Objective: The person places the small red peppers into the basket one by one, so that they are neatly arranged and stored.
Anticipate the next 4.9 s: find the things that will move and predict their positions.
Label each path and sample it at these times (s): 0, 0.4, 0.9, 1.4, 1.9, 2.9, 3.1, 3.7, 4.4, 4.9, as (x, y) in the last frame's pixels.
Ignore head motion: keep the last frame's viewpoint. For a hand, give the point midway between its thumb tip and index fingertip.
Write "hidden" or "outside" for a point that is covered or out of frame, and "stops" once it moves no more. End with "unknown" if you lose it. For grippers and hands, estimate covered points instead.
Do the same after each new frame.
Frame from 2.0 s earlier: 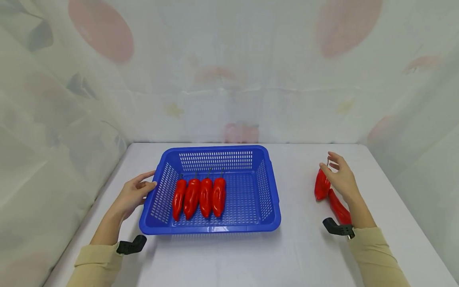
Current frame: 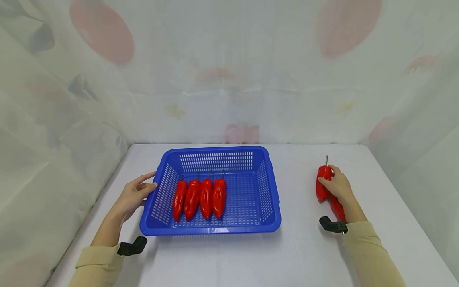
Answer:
small red pepper: (323, 183) (321, 180) (316, 173) (311, 165) (300, 160) (267, 158) (260, 160) (247, 167) (239, 176) (236, 184)
right hand: (322, 173) (321, 170) (316, 163) (310, 154) (298, 147) (262, 146) (255, 148) (242, 154) (233, 165) (230, 173)

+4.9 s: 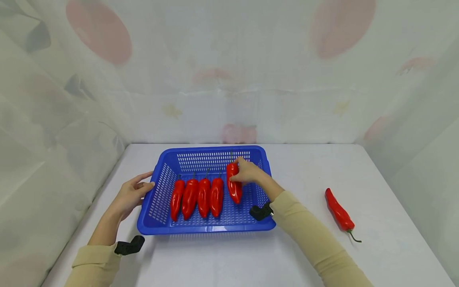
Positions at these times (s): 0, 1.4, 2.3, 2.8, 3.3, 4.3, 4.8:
small red pepper: (234, 183) (231, 196) stops
right hand: (228, 172) (224, 185) (225, 186) (224, 186) (226, 178) (242, 164) (264, 163)

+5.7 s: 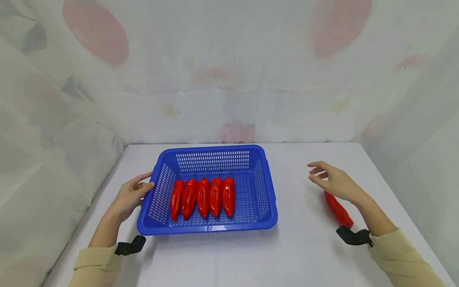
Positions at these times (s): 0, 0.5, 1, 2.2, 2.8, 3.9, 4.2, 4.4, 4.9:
small red pepper: (339, 210) (339, 210) (337, 209) (330, 202) (326, 196) (326, 197) (325, 196) (325, 194) (323, 192)
right hand: (305, 173) (326, 187) (332, 199) (330, 195) (331, 192) (327, 193) stops

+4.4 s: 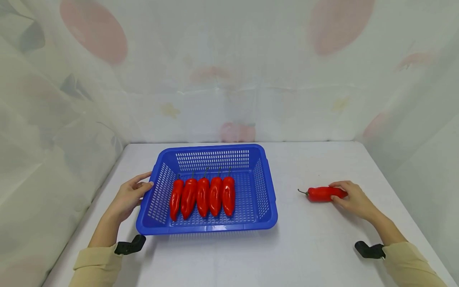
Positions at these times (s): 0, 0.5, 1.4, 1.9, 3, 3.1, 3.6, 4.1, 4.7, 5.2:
small red pepper: (326, 194) (324, 192) (323, 193) (322, 193) (310, 174) (309, 173) (300, 166) (287, 158) (266, 156) (253, 161)
right hand: (327, 193) (327, 194) (317, 191) (317, 189) (306, 169) (304, 167) (295, 157) (283, 148) (261, 146) (247, 150)

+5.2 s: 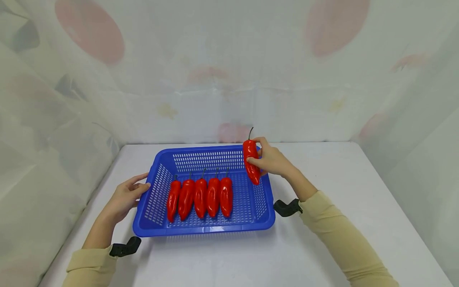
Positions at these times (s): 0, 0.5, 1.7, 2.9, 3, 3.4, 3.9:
small red pepper: (251, 162) (243, 170) (238, 186) (240, 195) stops
right hand: (245, 151) (235, 159) (232, 173) (234, 184) (234, 186) (234, 183) (234, 176)

